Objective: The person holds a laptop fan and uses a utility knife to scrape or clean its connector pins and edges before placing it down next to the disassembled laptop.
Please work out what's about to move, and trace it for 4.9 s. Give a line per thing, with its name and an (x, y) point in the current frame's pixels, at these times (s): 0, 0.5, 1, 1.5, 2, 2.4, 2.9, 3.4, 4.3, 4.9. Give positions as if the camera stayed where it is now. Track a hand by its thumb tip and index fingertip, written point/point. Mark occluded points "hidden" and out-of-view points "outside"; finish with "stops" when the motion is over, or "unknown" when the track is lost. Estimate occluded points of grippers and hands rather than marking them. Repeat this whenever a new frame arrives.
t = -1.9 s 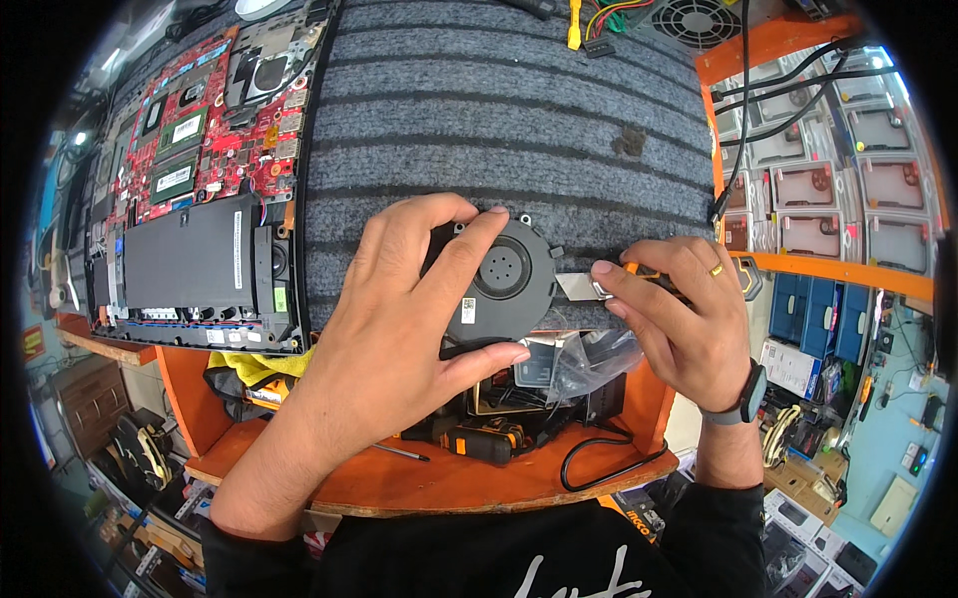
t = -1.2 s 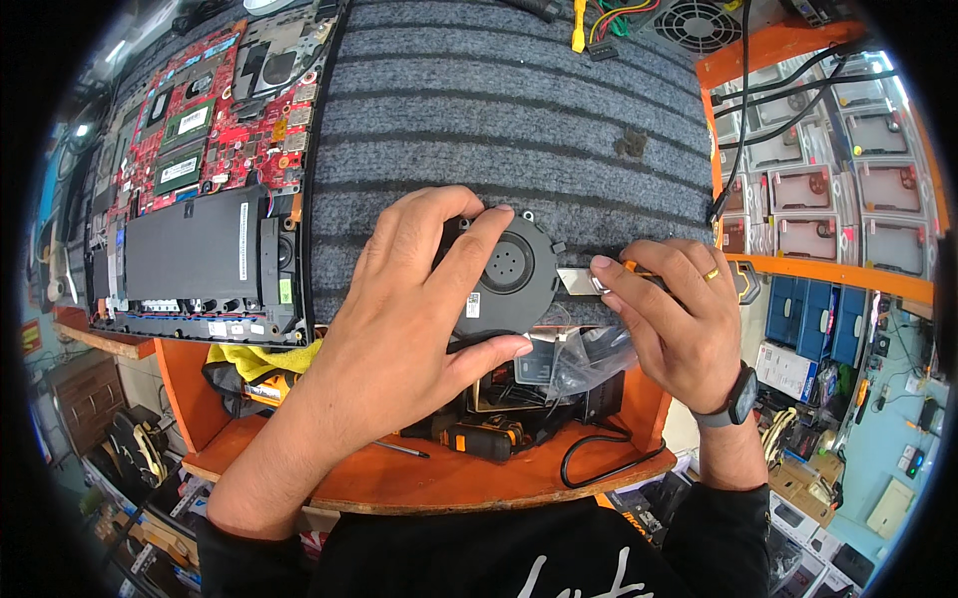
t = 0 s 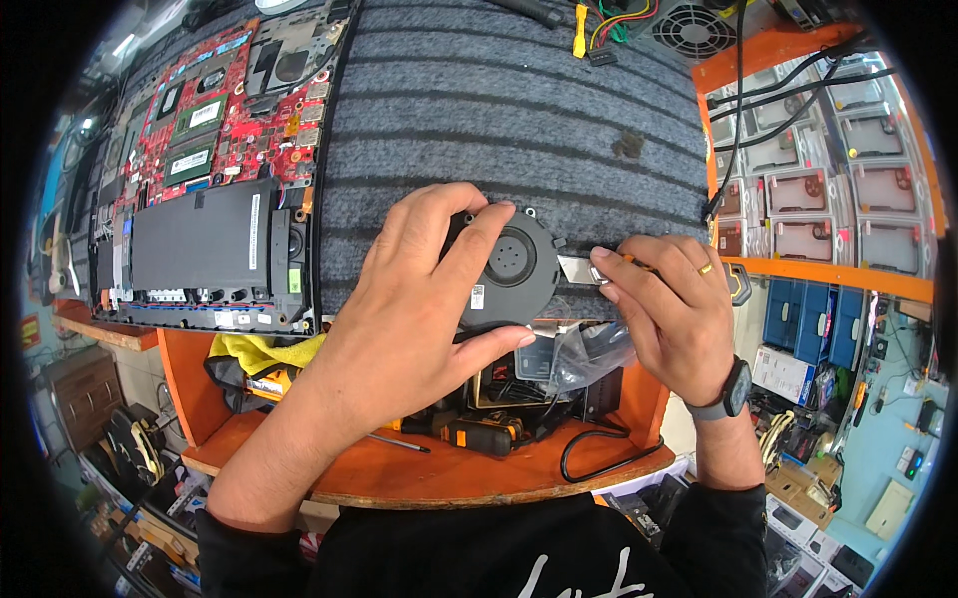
black laptop cooling fan: (488, 270) (479, 267) (471, 265) (471, 265) (471, 265) (471, 265) (479, 252) (477, 267) (478, 261) (484, 261)
yellow and black utility knife: (653, 275) (660, 277) (661, 280) (662, 283) (662, 283) (662, 283) (685, 275) (654, 285) (650, 280) (648, 277)
right hand: (614, 294)/(603, 260) (626, 297)/(617, 265) (585, 254)/(578, 237) (393, 13)/outside outside outside (648, 296)/(662, 238) (612, 307)/(612, 263) unknown

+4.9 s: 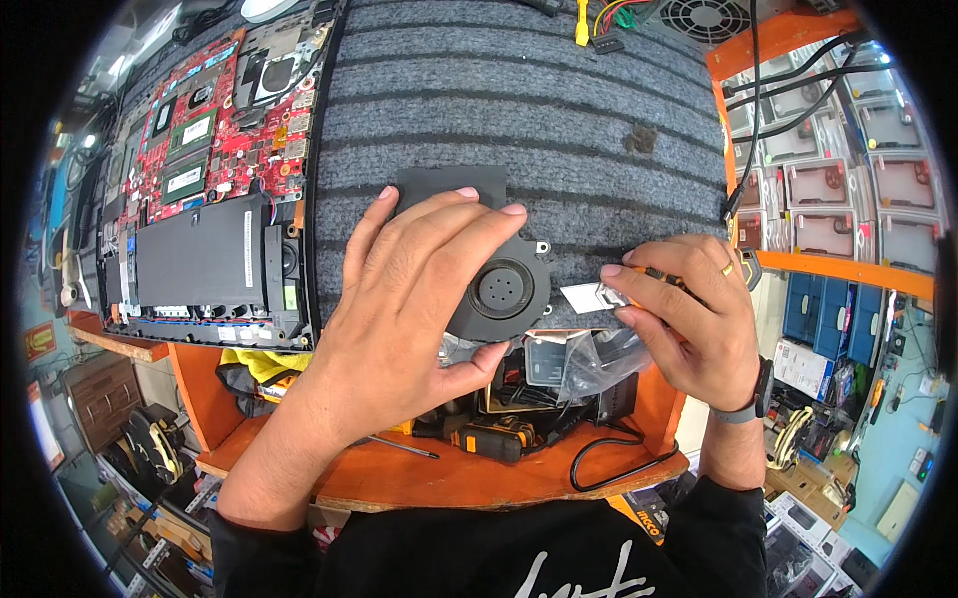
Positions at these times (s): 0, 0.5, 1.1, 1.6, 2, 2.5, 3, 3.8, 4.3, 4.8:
black laptop cooling fan: (486, 269) (492, 265) (492, 265) (492, 265) (492, 265) (499, 263) (510, 263) (526, 246) stops
yellow and black utility knife: (662, 286) (665, 254) (660, 256) (660, 256) (666, 254) (671, 259) (701, 256) (652, 282) (649, 282) (650, 293)
left hand: (478, 342)/(514, 217) (507, 369)/(499, 179) (177, 271)/(165, 210) (249, 248)/(232, 197) (455, 359)/(430, 242) (510, 381)/(510, 214) (501, 346)/(499, 208) (511, 318)/(513, 190) (517, 318)/(515, 192) (506, 319)/(521, 205)
right hand: (631, 312)/(614, 277) (634, 261)/(629, 222) (643, 260)/(637, 219) (642, 262)/(637, 221) (637, 261)/(632, 222) (627, 265)/(633, 226) (650, 266)/(666, 215) (623, 317)/(588, 287) (630, 315)/(583, 287) (636, 325)/(577, 289)

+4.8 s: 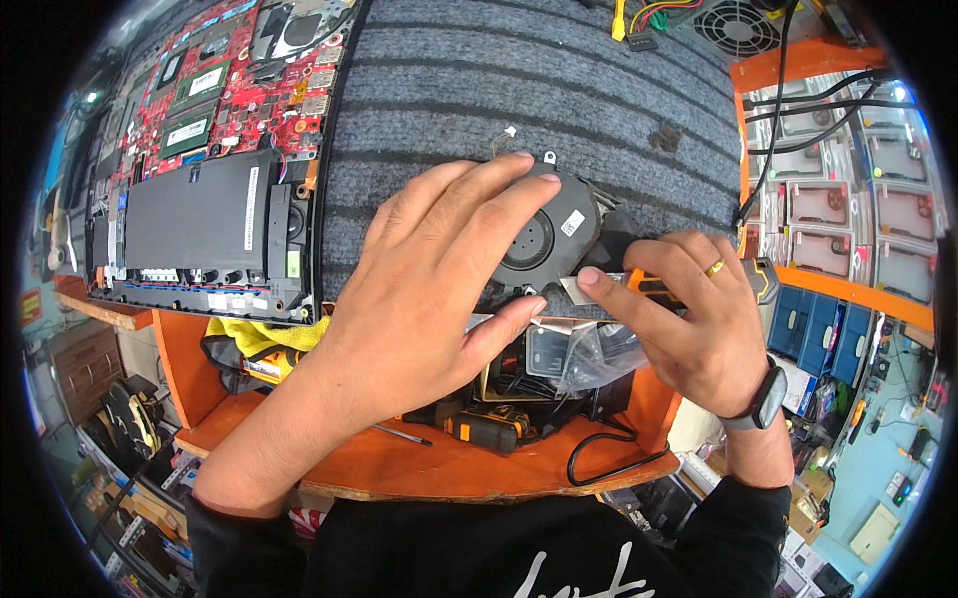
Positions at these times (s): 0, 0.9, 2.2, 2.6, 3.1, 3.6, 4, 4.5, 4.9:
yellow and black utility knife: (668, 289) (663, 292) (659, 288) (662, 289) (688, 297) (730, 270) (722, 234) (717, 234) (706, 227)
right hand: (644, 321)/(591, 279) (642, 322)/(587, 280) (630, 316)/(588, 278) (628, 311)/(589, 271) (644, 322)/(603, 278) (680, 274)/(676, 233) (681, 225)/(688, 187) (677, 225)/(683, 185) (677, 213)/(691, 178)

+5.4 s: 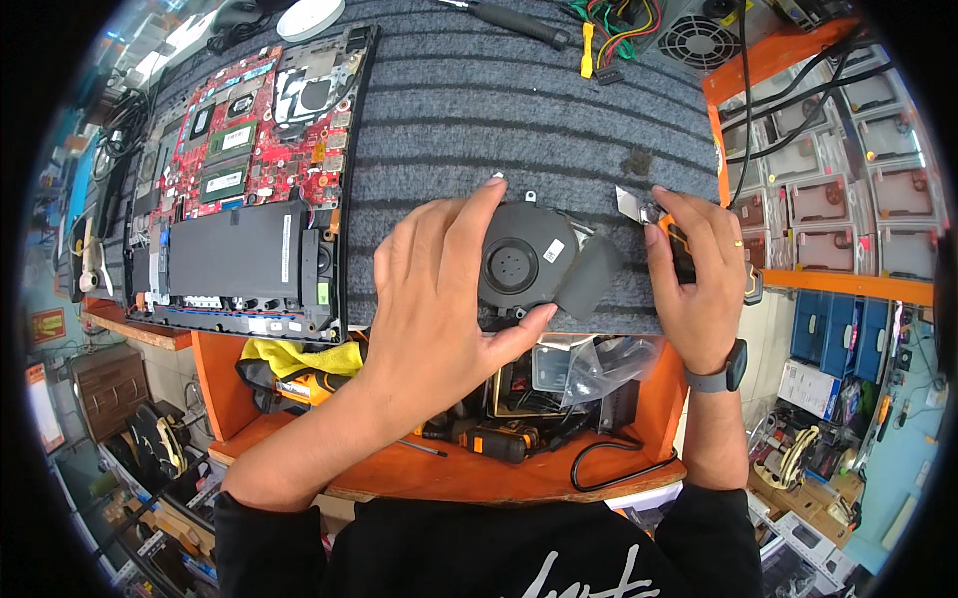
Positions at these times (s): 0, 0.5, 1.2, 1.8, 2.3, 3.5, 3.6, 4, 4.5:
black laptop cooling fan: (536, 259) (535, 285) (535, 294) (534, 295) (531, 288) stops
left hand: (524, 314)/(495, 183) (506, 341)/(523, 183) (517, 339)/(505, 168) (530, 345)/(509, 160) (527, 341)/(517, 164) (527, 321)/(550, 231) (527, 322)/(550, 230) (531, 354)/(511, 184) (499, 343)/(485, 193)
right hand: (655, 231)/(661, 195) (660, 230)/(662, 193) (660, 231)/(663, 192) (663, 229)/(664, 193) (664, 230)/(668, 194) (595, 303)/(597, 287) (600, 303)/(599, 286) (593, 316)/(600, 279) (563, 334)/(561, 227)

